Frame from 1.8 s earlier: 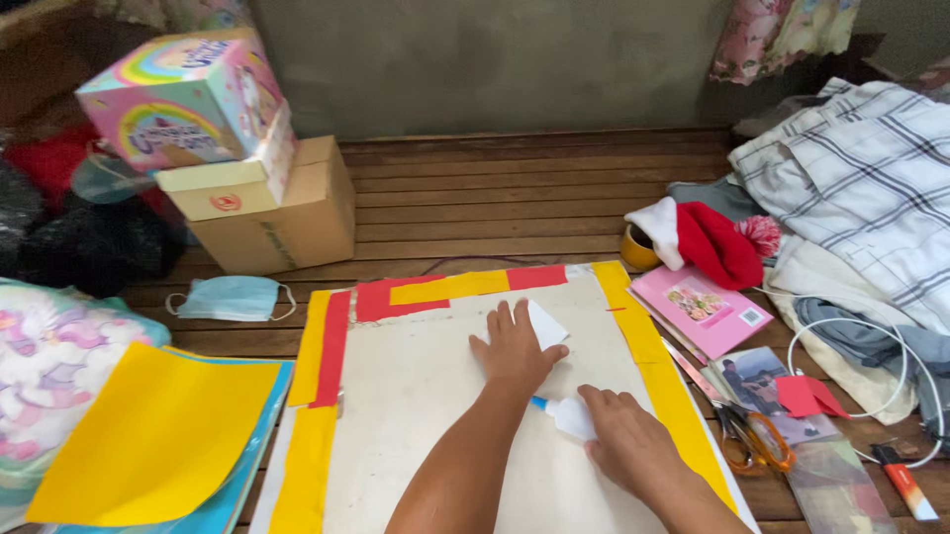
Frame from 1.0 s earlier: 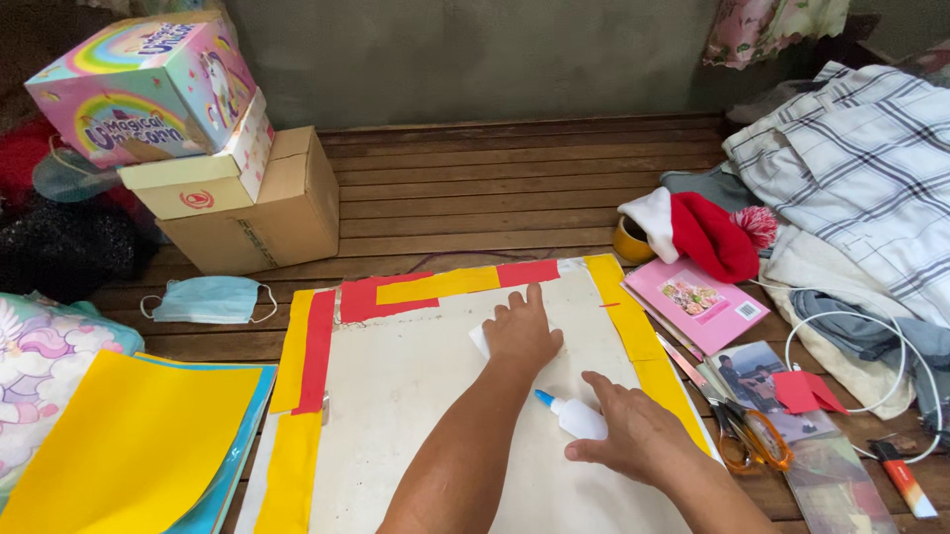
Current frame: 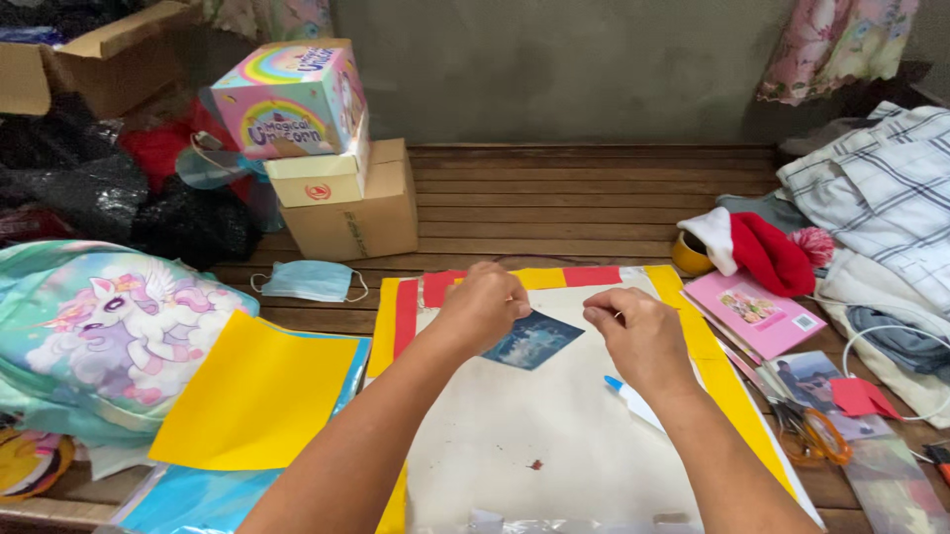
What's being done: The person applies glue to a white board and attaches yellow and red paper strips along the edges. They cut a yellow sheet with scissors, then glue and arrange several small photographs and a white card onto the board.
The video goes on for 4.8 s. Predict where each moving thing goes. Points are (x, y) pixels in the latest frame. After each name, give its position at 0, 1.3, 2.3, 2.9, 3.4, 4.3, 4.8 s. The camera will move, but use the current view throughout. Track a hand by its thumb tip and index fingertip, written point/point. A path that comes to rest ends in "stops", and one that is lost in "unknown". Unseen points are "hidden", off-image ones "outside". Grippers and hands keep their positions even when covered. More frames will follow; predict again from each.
small blue photograph: (530, 340) (512, 321) (515, 300) (462, 315) (443, 301) (419, 295) (418, 295)
left hand: (524, 310)/(517, 310) (503, 291)/(503, 290) (463, 288)/(467, 287) (425, 310)/(431, 308) (413, 303)/(407, 293) (388, 298)/(379, 281) (385, 299)/(375, 279)
right hand: (587, 314)/(590, 306) (545, 313)/(548, 312) (553, 306)/(551, 314) (494, 310)/(494, 318) (473, 294)/(473, 304) (448, 288)/(452, 299) (449, 289)/(454, 298)

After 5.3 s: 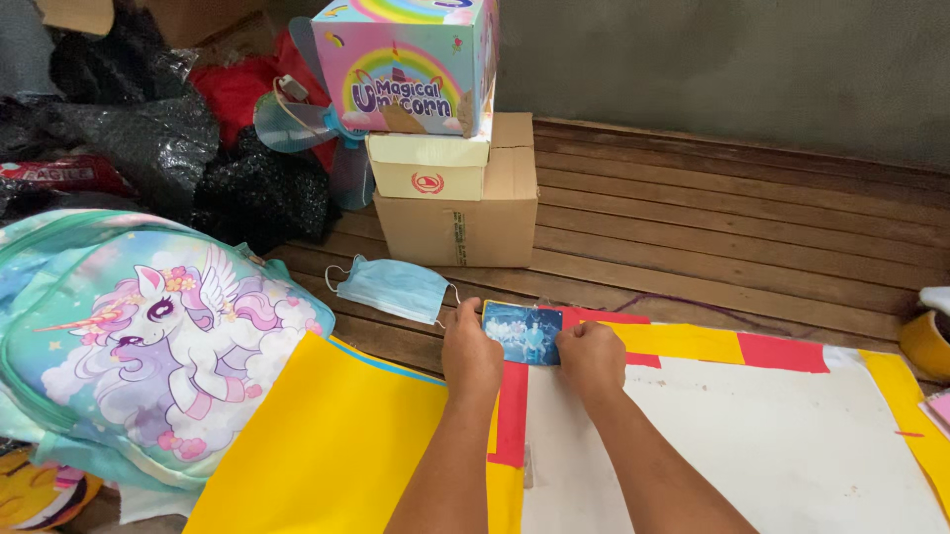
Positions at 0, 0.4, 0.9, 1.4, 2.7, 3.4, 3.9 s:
left hand: (480, 336)/(475, 301) (479, 334)/(476, 302) (492, 338)/(494, 304) (491, 336)/(491, 305) (480, 339)/(467, 300) (483, 335)/(474, 299) (494, 340)/(493, 302)
right hand: (566, 337)/(568, 344) (565, 336)/(567, 343) (563, 336)/(567, 343) (559, 329)/(563, 314) (528, 355)/(509, 302) (577, 367)/(564, 306) (564, 349)/(555, 305)

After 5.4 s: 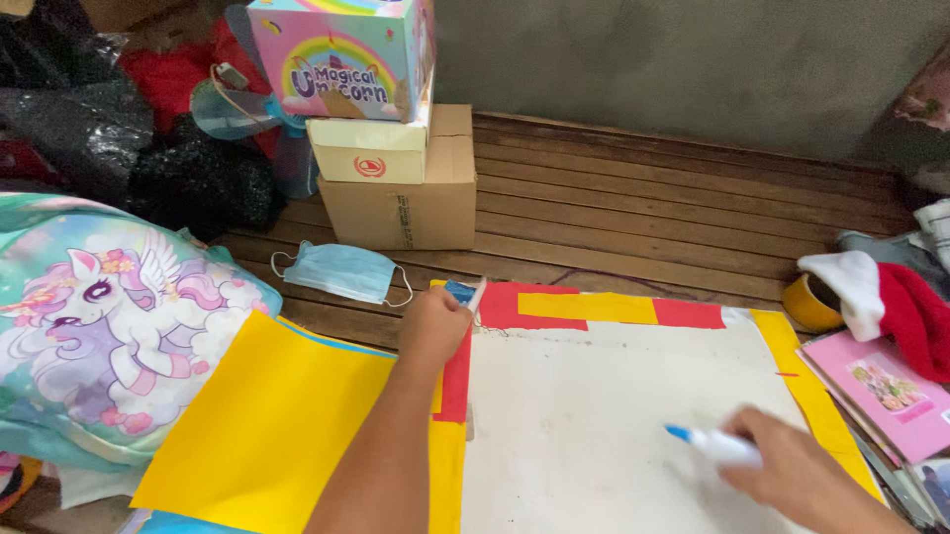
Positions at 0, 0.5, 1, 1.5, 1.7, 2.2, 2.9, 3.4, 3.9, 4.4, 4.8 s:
white glue bottle with blue tip: (720, 445) (505, 310) (491, 304) (493, 304) (493, 304) (497, 303) (520, 314) (518, 316) (549, 335) (556, 335) (558, 332)
left hand: (463, 311)/(453, 311) (442, 307)/(439, 311) (450, 299)/(441, 311) (450, 300)/(446, 309) (453, 301)/(451, 311) (452, 302)/(452, 308) (453, 302)/(451, 304) (456, 304)/(452, 303) (467, 311)/(462, 304) (475, 315)/(468, 309) (482, 311)/(467, 306)
right hand: (716, 466)/(726, 432) (502, 321)/(517, 298) (486, 311)/(503, 294) (490, 307)/(506, 285) (491, 307)/(507, 287) (492, 305)/(508, 293) (520, 312)/(529, 312) (520, 314)/(528, 314) (567, 328)/(560, 334) (577, 327)/(566, 328) (578, 326)/(567, 326)

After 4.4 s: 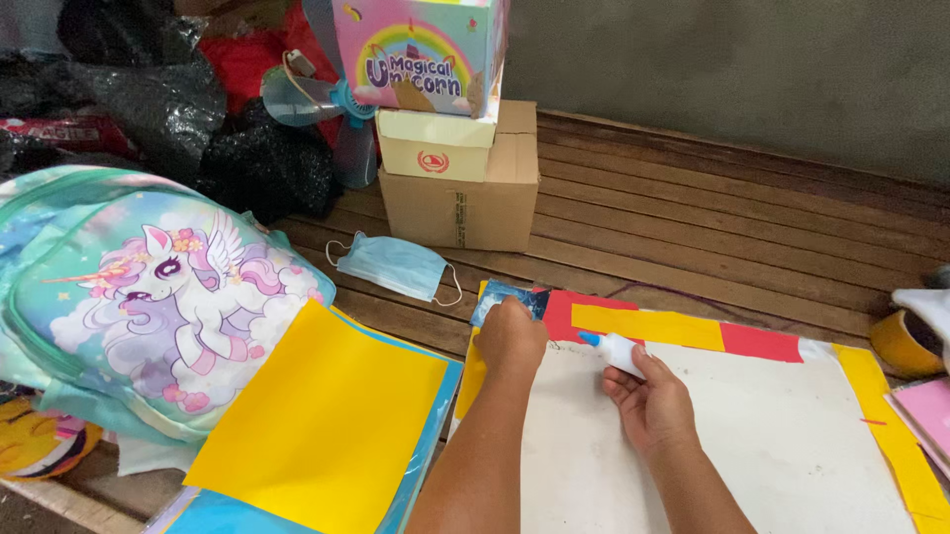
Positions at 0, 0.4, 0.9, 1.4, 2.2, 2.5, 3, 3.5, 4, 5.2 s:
left hand: (531, 325)/(524, 316) (539, 320)/(523, 313) (479, 315)/(473, 298) (480, 316)/(475, 300) (564, 341)/(557, 312) (552, 345)/(551, 314) (551, 342)/(549, 314) (538, 337)/(543, 305) (526, 337)/(528, 321) (510, 335)/(527, 335)

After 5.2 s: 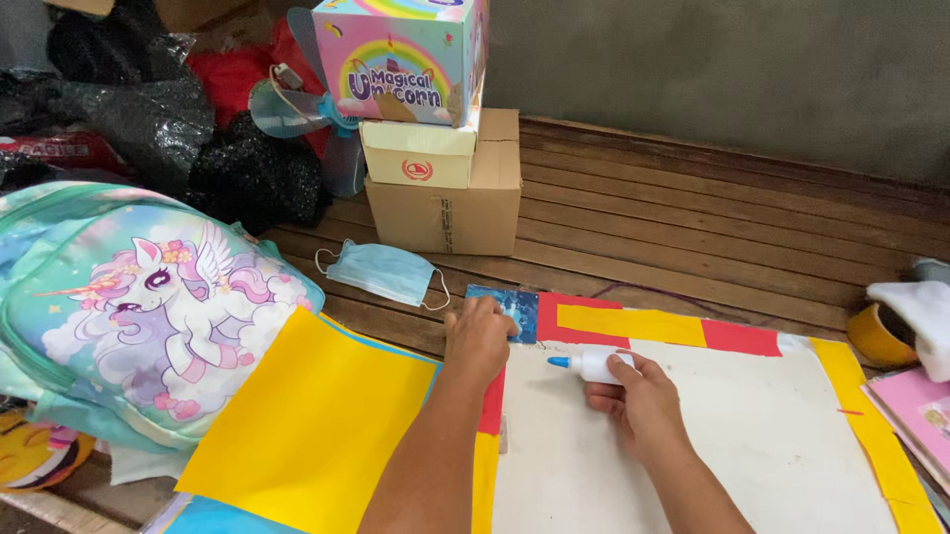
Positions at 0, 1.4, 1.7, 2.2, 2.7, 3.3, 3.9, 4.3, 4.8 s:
white glue bottle with blue tip: (597, 366) (737, 529) outside stops
left hand: (498, 336)/(514, 336) (544, 324)/(552, 307) (621, 420)/(628, 397) (615, 437)/(603, 422) (589, 453)/(588, 428) outside outside outside outside
right hand: (615, 359)/(613, 356) outside/(759, 519) outside/(912, 530) outside outside outside outside outside outside

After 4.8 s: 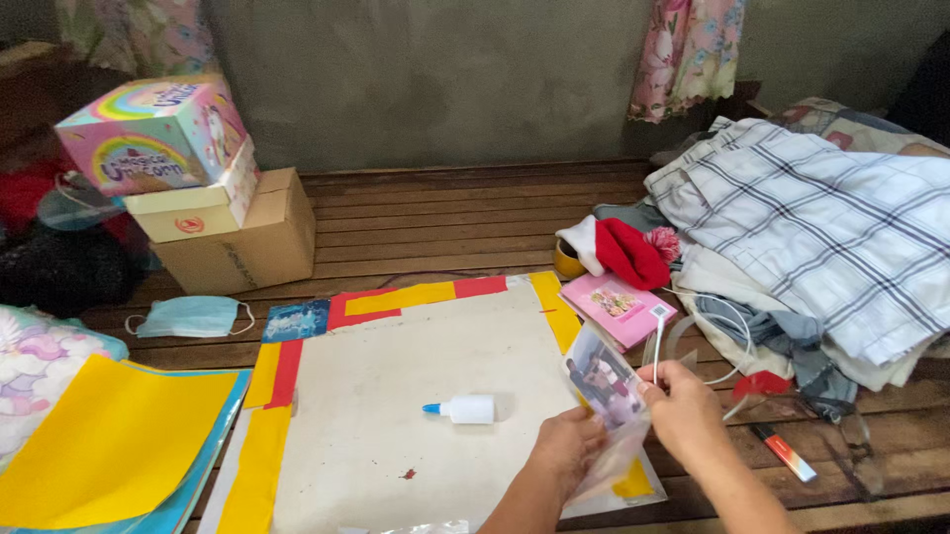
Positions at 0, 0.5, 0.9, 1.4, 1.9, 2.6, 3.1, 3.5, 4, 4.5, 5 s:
photos in clear plastic sleeves: (609, 398) (578, 405) (552, 406) (573, 403) (568, 421) (577, 427) (575, 420) (575, 412) (572, 412) stops
coiled white cable: (702, 341) (761, 342) (733, 339) (725, 347) stops
folded red paper piece: (763, 384) (731, 396) (801, 410) (768, 403) stops
left hand: (601, 416)/(603, 407) (539, 401)/(555, 407) (509, 401)/(539, 404) (557, 419)/(550, 414) (541, 447)/(542, 426) (537, 469)/(532, 440) (535, 456)/(530, 440) (526, 448)/(514, 434) (558, 470)/(548, 449) (550, 457)/(520, 434) (536, 415)/(530, 414)
right hand: (643, 384)/(645, 377) (746, 378)/(740, 372) (715, 377)/(730, 354) (647, 409)/(650, 398) (595, 403)/(609, 373) (610, 411)/(611, 414) (609, 400)/(609, 406) (610, 393)/(605, 391) (605, 395)/(603, 399) (610, 388)/(600, 393) (606, 384)/(602, 377)

